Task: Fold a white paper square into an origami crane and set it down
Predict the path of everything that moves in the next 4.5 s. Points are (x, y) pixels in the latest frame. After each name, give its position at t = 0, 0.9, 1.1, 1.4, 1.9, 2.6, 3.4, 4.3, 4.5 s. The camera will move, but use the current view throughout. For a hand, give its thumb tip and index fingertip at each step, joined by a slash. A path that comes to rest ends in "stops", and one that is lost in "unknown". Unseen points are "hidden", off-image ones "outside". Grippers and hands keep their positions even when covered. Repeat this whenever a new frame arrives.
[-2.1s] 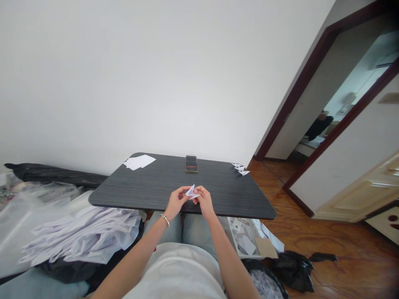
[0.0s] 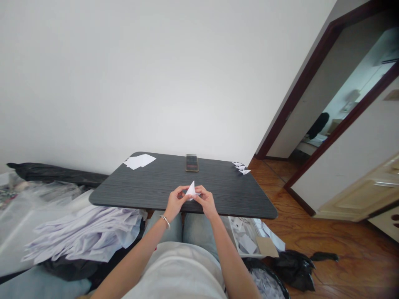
right hand: (193, 196)/(193, 193) (194, 195)/(192, 196) (195, 194)/(193, 195) (197, 193)/(194, 196) (199, 191)/(198, 196) (201, 189)/(198, 193) (198, 191)/(197, 191) (194, 193)/(192, 194) (194, 193)/(193, 192)

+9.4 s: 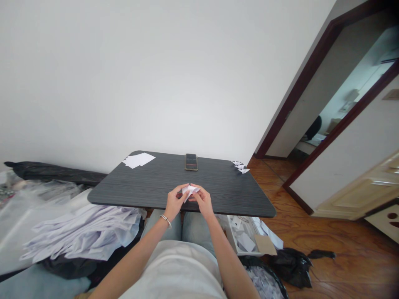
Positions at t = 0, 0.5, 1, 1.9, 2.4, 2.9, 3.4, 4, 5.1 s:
left hand: (189, 192)/(190, 185) (191, 196)/(191, 185) (189, 197)/(191, 185) (186, 193)/(190, 187) (190, 195)/(191, 187) (187, 193)/(191, 187) (186, 193)/(189, 186) (185, 193)/(189, 189) (187, 194)/(187, 193)
right hand: (194, 192)/(191, 186) (194, 192)/(191, 186) (193, 192)/(191, 187) (192, 195)/(191, 190) (195, 193)/(192, 191) (197, 192)/(194, 190) (198, 193)/(194, 191) (197, 194)/(193, 192) (195, 195)/(193, 194)

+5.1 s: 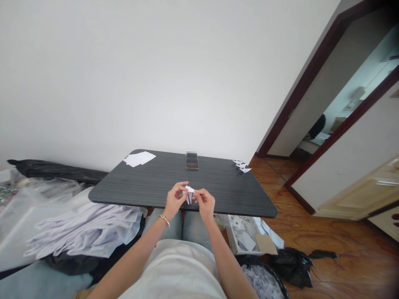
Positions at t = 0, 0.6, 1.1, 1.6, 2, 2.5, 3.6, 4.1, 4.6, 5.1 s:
left hand: (188, 193)/(187, 192) (184, 190)/(187, 185) (181, 184)/(187, 180) (185, 190)/(188, 185) (186, 190)/(190, 186) (187, 190)/(190, 186) (186, 186)/(189, 180) (187, 188)/(190, 183) stops

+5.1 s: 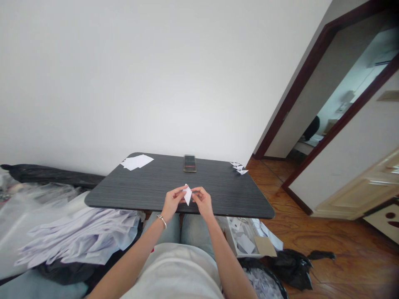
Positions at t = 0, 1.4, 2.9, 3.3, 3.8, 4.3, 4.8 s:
folded white origami paper: (188, 194) (189, 196) (191, 203) (190, 200) (190, 197) stops
left hand: (187, 192)/(188, 186) (189, 196)/(186, 194) (195, 204)/(190, 206) (194, 200)/(191, 203) (192, 198)/(189, 201) (191, 194)/(187, 200) (187, 191)/(186, 201)
right hand: (193, 195)/(191, 191) (192, 195)/(194, 195) (196, 192)/(195, 197) (203, 188)/(199, 181) (198, 192)/(196, 183) (193, 194)/(190, 188) (191, 194)/(190, 197)

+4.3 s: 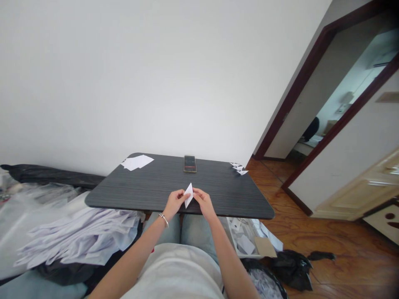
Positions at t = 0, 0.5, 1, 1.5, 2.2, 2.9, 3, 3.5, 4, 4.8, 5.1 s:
folded white origami paper: (189, 195) (188, 195) (185, 201) (187, 199) (189, 195) (190, 197) (191, 199) (192, 204) (190, 197) (190, 195) (190, 193)
left hand: (191, 195)/(187, 200) (187, 191)/(186, 201) (186, 190)/(185, 196) (187, 190)/(186, 196) (189, 194)/(186, 199) (190, 195)/(187, 201) (192, 198)/(187, 203) (194, 202)/(188, 207) (189, 195)/(187, 201) (189, 195)/(187, 199) (187, 192)/(185, 192)
right hand: (193, 194)/(190, 189) (192, 194)/(191, 197) (188, 199)/(189, 203) (191, 196)/(191, 201) (191, 196)/(191, 199) (192, 194)/(192, 199) (192, 194)/(192, 197) stops

